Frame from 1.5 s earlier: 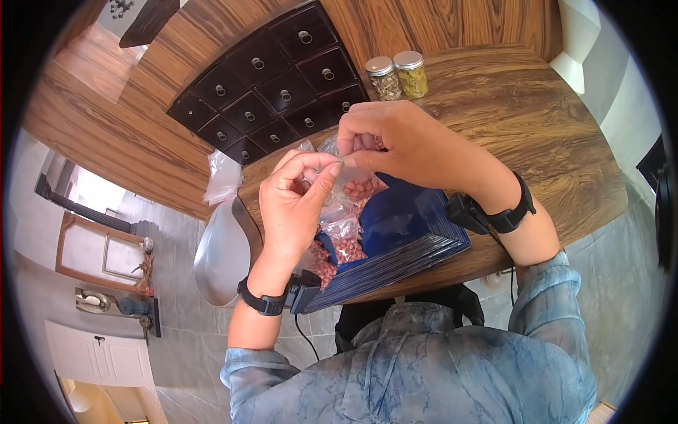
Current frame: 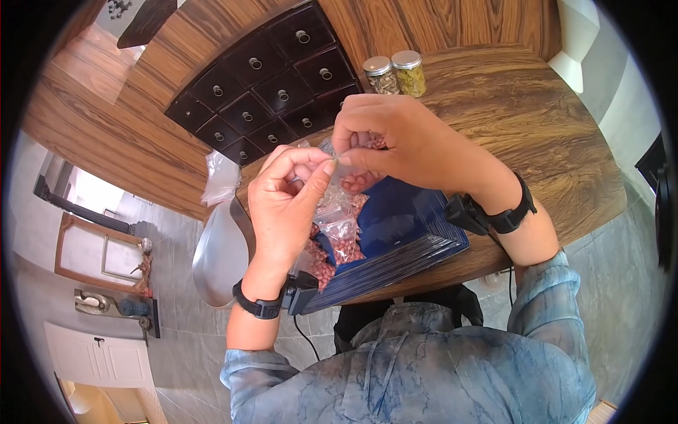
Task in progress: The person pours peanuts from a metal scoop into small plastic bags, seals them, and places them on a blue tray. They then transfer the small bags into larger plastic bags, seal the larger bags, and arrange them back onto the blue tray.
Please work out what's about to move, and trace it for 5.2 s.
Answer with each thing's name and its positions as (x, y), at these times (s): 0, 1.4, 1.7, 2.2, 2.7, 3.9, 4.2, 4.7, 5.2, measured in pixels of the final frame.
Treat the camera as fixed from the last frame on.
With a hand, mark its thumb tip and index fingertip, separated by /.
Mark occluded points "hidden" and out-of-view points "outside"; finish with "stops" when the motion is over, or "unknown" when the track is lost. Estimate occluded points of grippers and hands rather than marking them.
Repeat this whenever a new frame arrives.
small clear bag of peanuts: (352, 176) hidden (382, 151) (382, 151) (382, 151) (382, 151) hidden hidden hidden
small clear bag of peanuts: hidden (351, 157) (342, 164) (328, 174) (333, 176) (332, 174) (371, 151) (377, 157) (377, 157)
small clear bag of peanuts: hidden hidden hidden hidden hidden (325, 158) (325, 158) (342, 158) (337, 179)
left hand: (330, 167)/(328, 161) (337, 154)/(337, 144) (322, 156)/(321, 149) (327, 162)/(323, 154) (331, 161)/(327, 153) (299, 179)/(295, 176) (302, 171)/(301, 166) (327, 152)/(324, 147) (331, 157)/(329, 149)
right hand: (352, 159)/(355, 150) (365, 147)/(354, 134) (358, 140)/(357, 132) (352, 144)/(352, 137) (353, 149)/(353, 138) (369, 139)/(368, 135) (382, 129)/(384, 128) (385, 116)/(384, 111) (365, 138)/(361, 129)

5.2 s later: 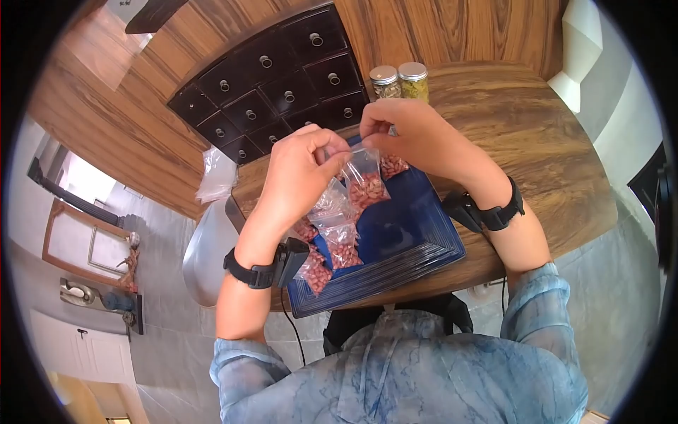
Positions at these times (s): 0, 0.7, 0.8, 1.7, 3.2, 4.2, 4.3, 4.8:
small clear bag of peanuts: (364, 179) (340, 164) (348, 172) (359, 168) (366, 184) (394, 167) stops
small clear bag of peanuts: hidden hidden hidden hidden (337, 158) (337, 158) (338, 159) (332, 137)
left hand: (340, 160)/(339, 152) (324, 165)/(322, 159) (327, 166)/(324, 158) (322, 164)/(320, 160) (338, 181)/(337, 177) (322, 154)/(321, 148) (322, 151)/(318, 147) (329, 142)/(328, 137)
right hand: (376, 144)/(372, 135) (369, 146)/(369, 140) (368, 148)/(368, 139) (376, 147)/(378, 136) (384, 163)/(385, 159) (389, 148)/(386, 141) (388, 148)/(386, 142) (389, 141)/(389, 135)

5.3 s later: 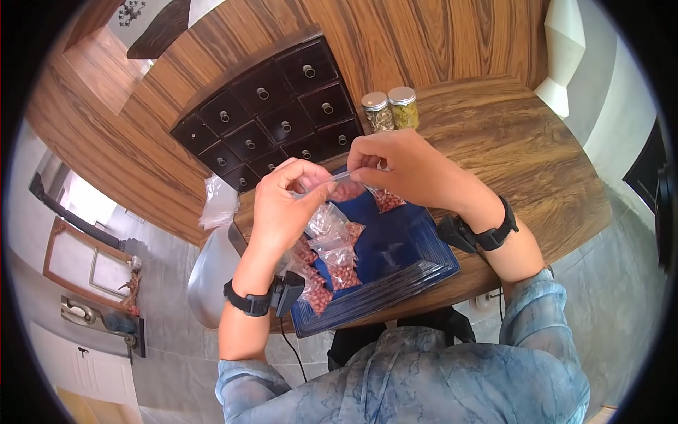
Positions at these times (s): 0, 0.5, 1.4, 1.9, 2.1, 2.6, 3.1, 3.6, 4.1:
small clear bag of peanuts: (342, 188) (348, 197) (353, 200) (346, 206) (340, 197) (385, 214) (393, 205) hidden hidden
left hand: (330, 189)/(326, 181) (341, 190)/(340, 182) (339, 191)/(338, 184) (318, 196)/(321, 197) (313, 199)/(316, 199) (303, 206)/(308, 202) (327, 246)/(325, 238) (316, 234)/(316, 217) (312, 228)/(309, 217)
right hand: (362, 177)/(362, 171) (357, 184)/(358, 175) (359, 182)/(362, 175) (361, 178)/(363, 172) (362, 175)/(363, 172) (390, 191)/(392, 190) (384, 186)/(385, 179) (357, 227)/(354, 217) (343, 211)/(344, 203)

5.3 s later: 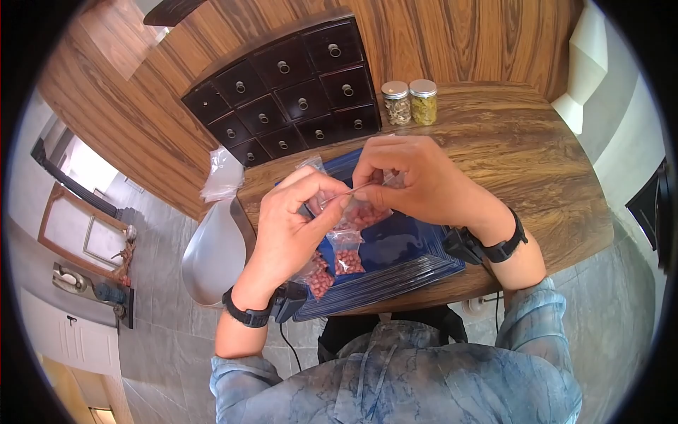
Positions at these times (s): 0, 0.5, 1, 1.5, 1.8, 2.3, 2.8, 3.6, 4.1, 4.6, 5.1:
small clear bag of peanuts: (362, 208) (378, 190) (409, 207) (409, 207) hidden hidden hidden hidden hidden hidden hidden
small clear bag of peanuts: (346, 252) (346, 252) (346, 252) (345, 253) (342, 231) (342, 225) (341, 225) (343, 219) (348, 222) (358, 223) (400, 225)
left hand: (340, 203)/(342, 193) (321, 203)/(322, 197) (326, 229)/(322, 218) (334, 244)/(331, 214) (331, 233)/(323, 208) (332, 218)/(322, 205) (324, 220)/(320, 216) (337, 216)/(336, 208) (344, 216)/(343, 207) (322, 224)/(327, 218) (328, 227)/(325, 211)
right hand: (367, 193)/(369, 183) (387, 178)/(389, 172) (410, 172)/(410, 164) (398, 194)/(399, 184) (377, 208)/(376, 194) (365, 207)/(367, 199) (361, 201)/(361, 195) (360, 209)/(358, 199) (365, 205)/(363, 196) (384, 195)/(384, 193) (412, 182)/(412, 172)

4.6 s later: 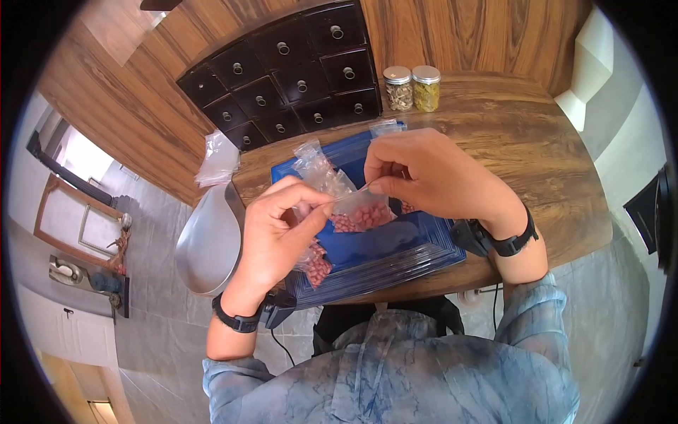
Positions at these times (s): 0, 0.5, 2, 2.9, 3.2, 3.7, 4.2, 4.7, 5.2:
small clear bag of peanuts: (361, 209) (406, 212) stops
small clear bag of peanuts: (344, 220) (345, 213) (352, 216) (340, 207) (339, 209) (341, 202) (352, 201) (354, 209) (355, 210)
left hand: (321, 209)/(326, 203) (327, 213)/(323, 196) (342, 225)/(336, 216) (326, 204)/(313, 174) (321, 202)/(308, 169) (323, 200)/(309, 166) (330, 202)/(317, 172) (337, 202)/(337, 195) (337, 202)/(337, 196)
right hand: (388, 180)/(388, 177) (414, 168)/(415, 158) (371, 209)/(371, 205) (365, 192)/(370, 181) (364, 184)/(367, 169) (368, 185)/(370, 176) (371, 186)/(371, 175) (371, 189)/(373, 180) (366, 192)/(371, 185)

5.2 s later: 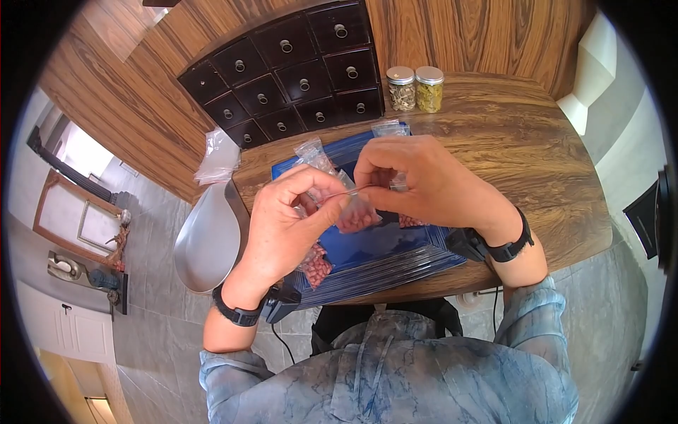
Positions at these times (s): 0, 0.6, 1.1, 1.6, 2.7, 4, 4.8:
small clear bag of peanuts: (357, 211) (355, 211) (359, 210) (366, 208) (364, 204) stops
left hand: (339, 202)/(340, 197) (334, 203)/(334, 196) (338, 201)/(338, 195) (336, 200)/(336, 191) (338, 197)/(338, 194) (332, 195)/(330, 188) (344, 189)/(341, 187)

